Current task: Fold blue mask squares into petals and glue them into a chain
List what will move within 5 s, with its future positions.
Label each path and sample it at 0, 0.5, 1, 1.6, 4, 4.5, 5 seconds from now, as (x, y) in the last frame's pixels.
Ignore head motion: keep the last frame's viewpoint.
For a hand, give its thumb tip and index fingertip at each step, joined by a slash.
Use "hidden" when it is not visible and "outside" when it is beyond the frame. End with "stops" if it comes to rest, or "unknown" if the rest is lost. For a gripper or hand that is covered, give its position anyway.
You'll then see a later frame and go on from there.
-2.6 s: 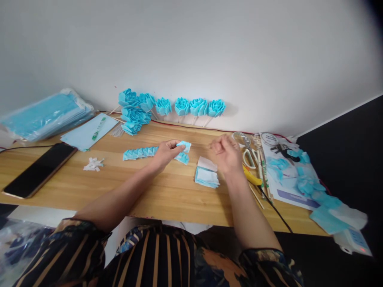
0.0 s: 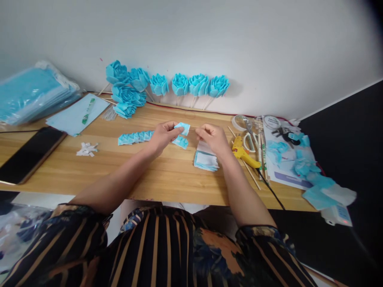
folded blue mask petal: (183, 128) (182, 128) (180, 127) (181, 126) hidden (190, 138) (185, 133)
right hand: (196, 129)/(197, 137) (189, 150)/(187, 153) (235, 217)/(239, 220) (193, 199)/(194, 205) (23, 113)/(34, 119) (1, 139)/(23, 143) (149, 89)/(137, 67)

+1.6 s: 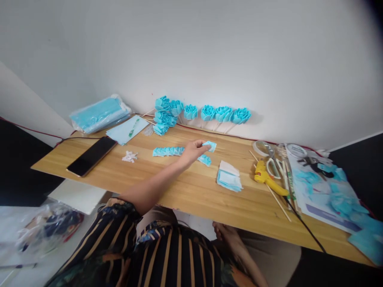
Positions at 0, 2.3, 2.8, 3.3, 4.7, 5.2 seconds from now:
folded blue mask petal: (210, 146) hidden (215, 157) (212, 152) (223, 160) (225, 159)
right hand: (213, 220)/(214, 228) (114, 127)/(117, 131) (98, 142)/(108, 146) (199, 119)/(191, 105) (223, 160)/(211, 142) (226, 159)/(216, 139)

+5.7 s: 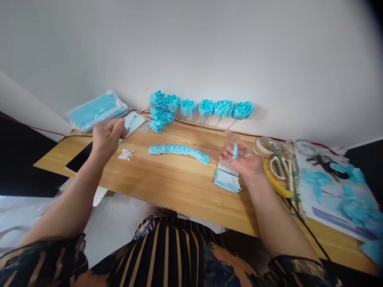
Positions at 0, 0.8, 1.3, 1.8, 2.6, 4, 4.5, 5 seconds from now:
folded blue mask petal: (235, 151) (234, 153) (235, 154) (231, 153) (230, 157) stops
left hand: (124, 121)/(123, 137) (148, 139)/(151, 138) (119, 137)/(127, 139) (114, 142)/(120, 144) (143, 121)/(141, 119) (148, 141)/(152, 141) (150, 140)/(151, 140) (131, 136)/(137, 135)
right hand: (234, 148)/(222, 134) (234, 154)/(231, 143) (236, 155)/(231, 143) (232, 155)/(229, 144) (231, 158)/(224, 142) (232, 158)/(223, 143) (231, 159)/(221, 144) (229, 160)/(221, 147)

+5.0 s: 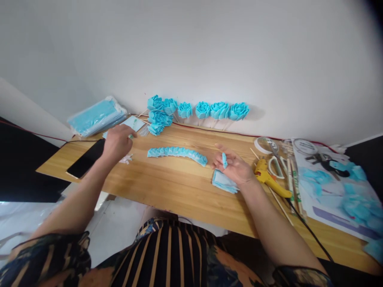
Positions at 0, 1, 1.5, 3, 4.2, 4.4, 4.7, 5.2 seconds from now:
folded blue mask petal: (224, 160) (213, 151) (213, 151) (206, 152) (214, 147) (210, 148) (210, 149) (216, 154)
left hand: (130, 141)/(136, 139) (213, 154)/(209, 155) (216, 151)/(211, 153) (209, 151)/(204, 154) (209, 149)/(209, 150) (214, 156)/(209, 156) (213, 157)/(206, 158) (214, 158)/(211, 159)
right hand: (225, 160)/(217, 149) (217, 154)/(215, 139) (216, 154)/(215, 138) (219, 150)/(215, 143) (220, 151)/(218, 140) (216, 152)/(215, 140) (220, 154)/(216, 140) (220, 152)/(219, 138)

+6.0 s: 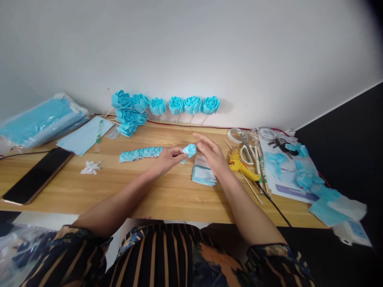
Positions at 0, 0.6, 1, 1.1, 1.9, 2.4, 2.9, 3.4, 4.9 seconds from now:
folded blue mask petal: (190, 150) (189, 151) (189, 151) (189, 151) (208, 163) (213, 145) (190, 152) (186, 152) (183, 146)
left hand: (190, 155)/(183, 160) (191, 157)/(182, 161) (189, 156)/(181, 161) (190, 157)/(182, 161) (192, 162)/(200, 150) (178, 145)/(179, 153) (188, 159)/(187, 162) (185, 157)/(180, 162) (183, 152)/(176, 158)
right hand: (197, 144)/(192, 134) (190, 150)/(188, 138) (193, 148)/(189, 137) (191, 150)/(188, 138) (211, 160)/(199, 148) (214, 142)/(209, 130) (190, 152)/(188, 141) (191, 150)/(187, 139) (247, 152)/(242, 139)

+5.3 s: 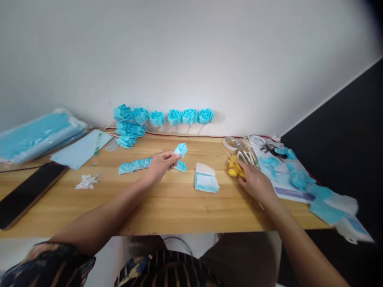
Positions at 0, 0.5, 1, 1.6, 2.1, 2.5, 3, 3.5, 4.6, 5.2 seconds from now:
folded blue mask petal: (181, 150) (180, 149) (182, 151) (184, 154) (184, 154) (185, 156) (187, 157) (180, 150) (200, 179) (193, 168)
yellow hot glue gun: (235, 167) (226, 159) (215, 160) (213, 161) (219, 159) (218, 160) (218, 162) (238, 156) (230, 172) (230, 172)
wooden skewer: (132, 162) (132, 162) (132, 162) (132, 162) (132, 162) (132, 162) (132, 162) (132, 162) (131, 162) (231, 154)
left hand: (182, 154)/(176, 163) (182, 155)/(176, 163) (184, 158)/(178, 165) (185, 159)/(178, 167) (185, 159)/(179, 166) (185, 161)/(179, 168) (185, 162)/(180, 168) (181, 155)/(175, 164) (190, 179)/(195, 178) (188, 170)/(183, 179)
right hand: (241, 174)/(237, 161) (227, 159)/(218, 160) (214, 161)/(206, 156) (211, 163)/(203, 158) (216, 161)/(209, 153) (217, 160)/(208, 162) (214, 165)/(210, 168) (238, 157)/(229, 152) (132, 151)/(133, 157) (227, 148)/(225, 147)

